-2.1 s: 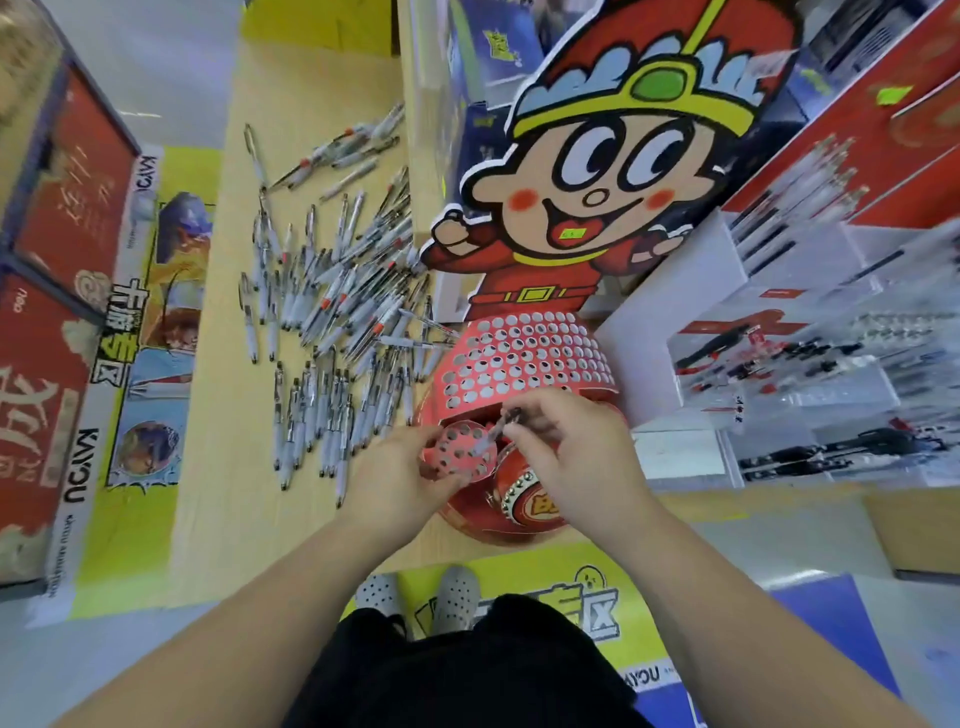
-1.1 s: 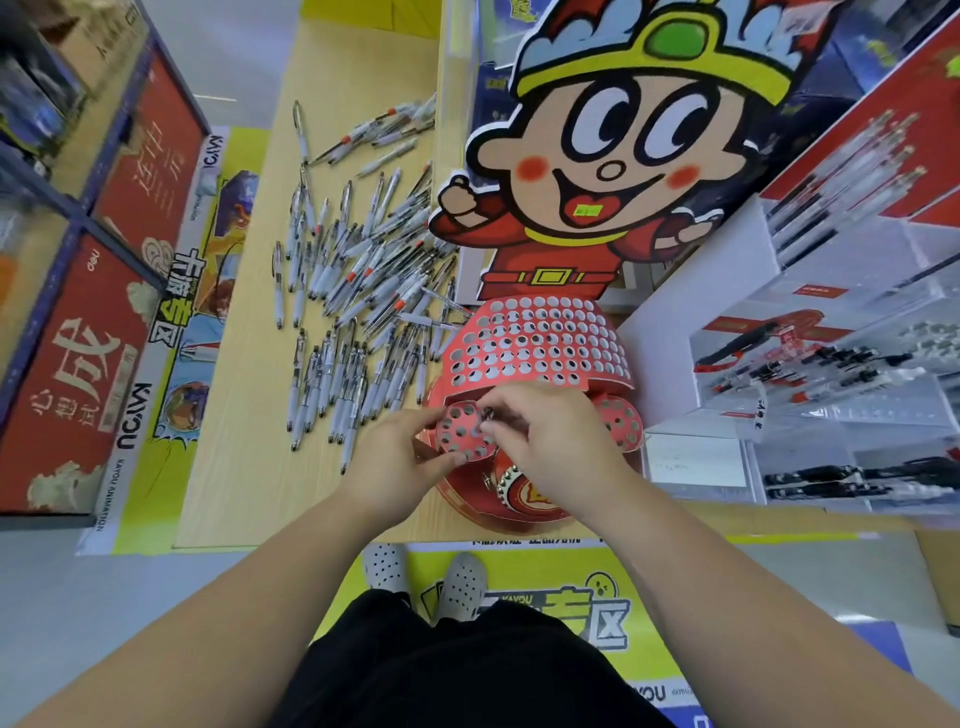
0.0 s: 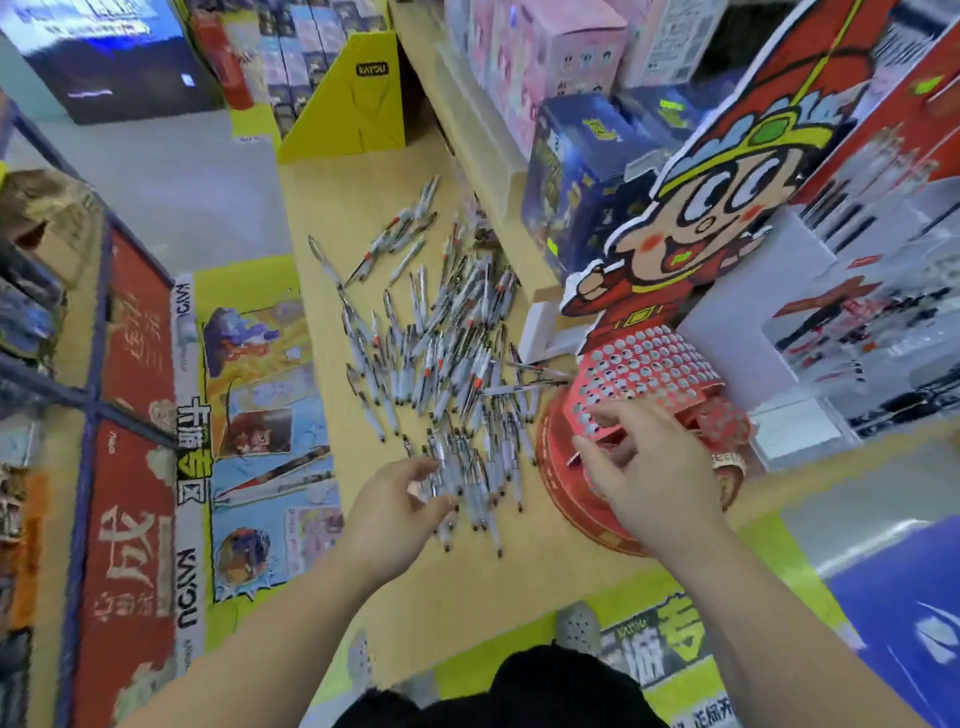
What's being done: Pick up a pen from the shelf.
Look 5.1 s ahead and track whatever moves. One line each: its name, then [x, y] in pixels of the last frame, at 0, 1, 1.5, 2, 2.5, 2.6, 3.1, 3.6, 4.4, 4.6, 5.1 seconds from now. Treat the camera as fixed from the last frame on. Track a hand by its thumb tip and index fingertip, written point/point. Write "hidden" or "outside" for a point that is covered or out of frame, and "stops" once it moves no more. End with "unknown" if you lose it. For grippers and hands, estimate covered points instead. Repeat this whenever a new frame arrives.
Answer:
left hand: [448, 483]/[431, 453] [334, 317]/[337, 304] [338, 268]/[350, 247] [400, 248]/[425, 222] [411, 250]/[435, 238] [411, 244]/[434, 235] [308, 285]/[370, 267] [359, 245]/[429, 207] [342, 244]/[407, 224] [353, 250]/[407, 229] [360, 270]/[402, 245]
right hand: [577, 442]/[588, 417] [408, 353]/[441, 355] [430, 311]/[466, 323] [456, 270]/[501, 281] [454, 266]/[491, 273] [480, 261]/[514, 268] [466, 247]/[495, 247] [430, 239]/[463, 246] [382, 253]/[427, 261] [415, 259]/[462, 273] [406, 259]/[445, 269]

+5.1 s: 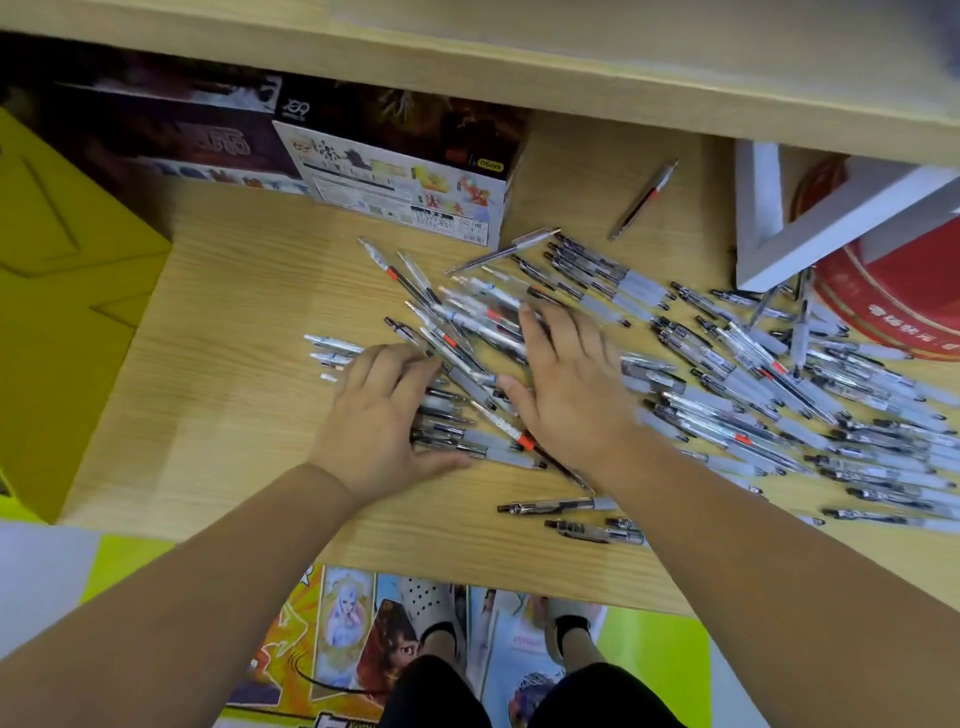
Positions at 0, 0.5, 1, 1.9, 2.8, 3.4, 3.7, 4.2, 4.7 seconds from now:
bunch of white and clear pens: [477, 338] [451, 352] [454, 351] [488, 341] [413, 317] [390, 320] [393, 314] [400, 305] [394, 300]
left hand: [475, 457]/[433, 359] [438, 432]/[378, 339] [439, 439]/[364, 366] [515, 458]/[446, 360] [428, 356]/[357, 329] [364, 358]/[387, 347] [365, 347]/[385, 326] [384, 309]/[359, 312] [373, 296]/[343, 297]
right hand: [503, 368]/[531, 314] [452, 438]/[498, 309] [491, 419]/[514, 297] [578, 426]/[578, 350] [438, 327]/[441, 274] [405, 332]/[427, 271] [404, 315]/[420, 277] [388, 344]/[405, 262] [379, 355]/[410, 290]

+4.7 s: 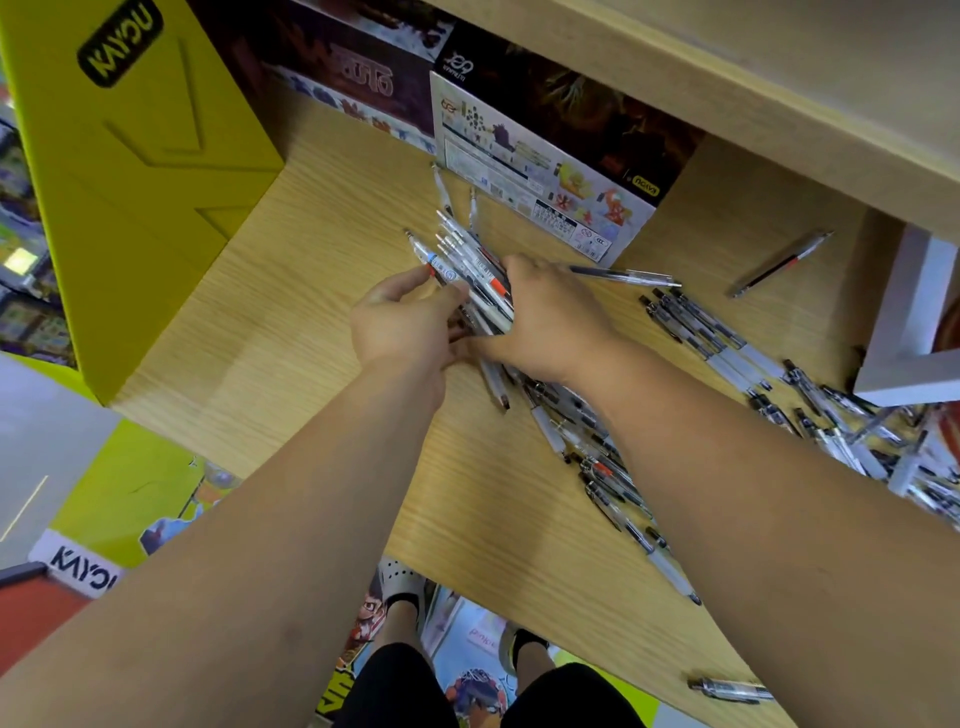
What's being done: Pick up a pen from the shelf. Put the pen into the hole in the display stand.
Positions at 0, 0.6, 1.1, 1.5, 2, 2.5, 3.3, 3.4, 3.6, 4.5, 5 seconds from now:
bunch of white and clear pens: [487, 293] [507, 289] [538, 278] [537, 247] [485, 193] [481, 391] outside outside outside outside outside
left hand: [471, 284]/[439, 273] [469, 286]/[452, 272] [487, 308]/[458, 284] [487, 308]/[458, 290] [431, 268]/[412, 258] [356, 263]/[348, 258] outside outside outside outside outside
right hand: [456, 344]/[503, 285] [484, 314]/[498, 281] [509, 292]/[515, 260] [500, 262]/[513, 228] [449, 221]/[459, 188] [425, 411]/[435, 368] outside outside outside outside outside

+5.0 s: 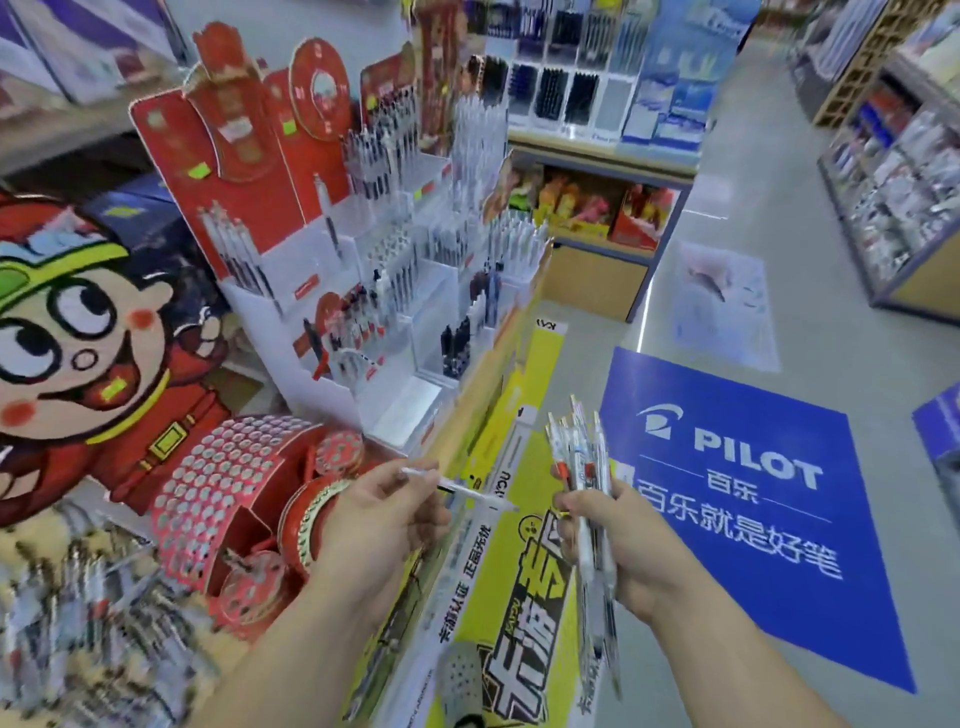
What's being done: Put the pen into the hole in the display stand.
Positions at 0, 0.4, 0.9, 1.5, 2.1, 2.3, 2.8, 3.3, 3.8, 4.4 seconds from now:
bunch of white and clear pens: [590, 525] [598, 357] [625, 249] [597, 204] [563, 196] stops
white pen: [458, 488] [491, 307] [553, 229] [528, 170] [517, 197] [519, 204] [516, 208] [516, 216] [512, 213] [507, 218]
left hand: [435, 478]/[437, 471] [477, 302]/[480, 298] [531, 217]/[538, 218] [512, 164]/[523, 162] [515, 191]/[506, 197] [517, 199]/[506, 204] [517, 207]/[517, 207] [518, 213]/[515, 210] [515, 212]/[514, 216] [512, 222]/[514, 226]
right hand: [551, 502]/[555, 483] [572, 338]/[571, 335] [606, 237]/[601, 243] [582, 195]/[571, 207] [551, 194]/[542, 199] stops

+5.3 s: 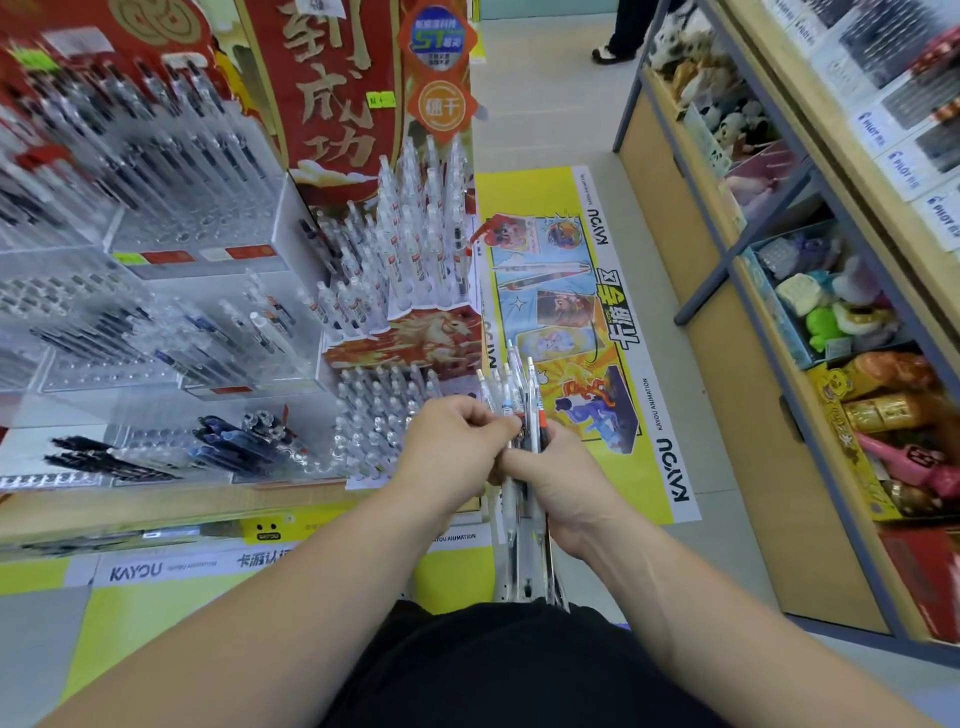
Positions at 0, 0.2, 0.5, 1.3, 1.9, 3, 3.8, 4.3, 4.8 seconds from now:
bunch of white and clear pens: [522, 473] [533, 466] [548, 457] [552, 436] [560, 440] [557, 443] [560, 448] stops
white pen: hidden [510, 444] [516, 445] [418, 397] [423, 399] [425, 402] [420, 401] [421, 403] [430, 397]
left hand: [514, 418]/[501, 441] [509, 412]/[504, 430] [508, 405]/[511, 422] [413, 371]/[405, 382] [412, 402]/[416, 384] [412, 396]/[429, 387] [430, 409]/[418, 416] [424, 397]/[411, 393] [439, 391]/[420, 403]
right hand: [489, 466]/[486, 434] [491, 445]/[501, 424] [511, 430]/[500, 417] [515, 411]/[530, 398] [525, 415]/[539, 399] [520, 420]/[532, 406] [524, 427]/[537, 412] [526, 426]/[540, 410] [528, 432]/[539, 419]

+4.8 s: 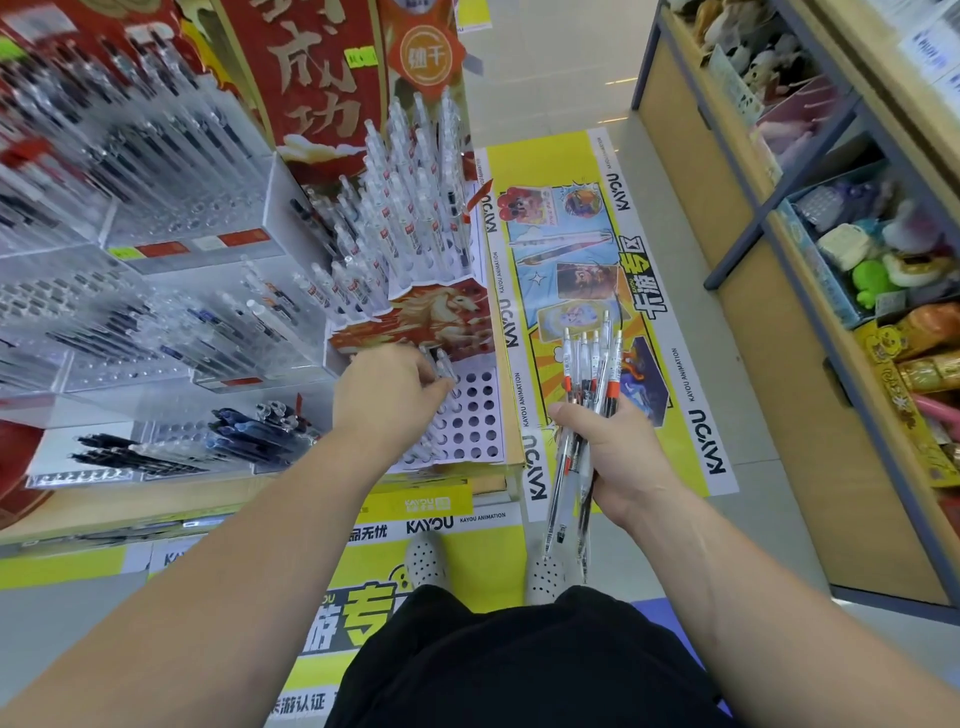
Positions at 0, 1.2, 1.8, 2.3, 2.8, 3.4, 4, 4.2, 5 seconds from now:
bunch of white and clear pens: [583, 428] [608, 381] [612, 368] [472, 409] [53, 442] outside outside outside outside
clear pen with orange band: hidden [574, 401] [566, 377] [412, 399] outside outside outside outside outside
left hand: [450, 371]/[432, 384] [577, 433]/[561, 429] [566, 403]/[554, 391] [391, 428]/[407, 441] outside outside outside outside outside
right hand: [545, 409]/[558, 395] [580, 328]/[583, 323] [587, 311]/[585, 307] [431, 346]/[444, 357] outside/[36, 392] outside outside outside outside

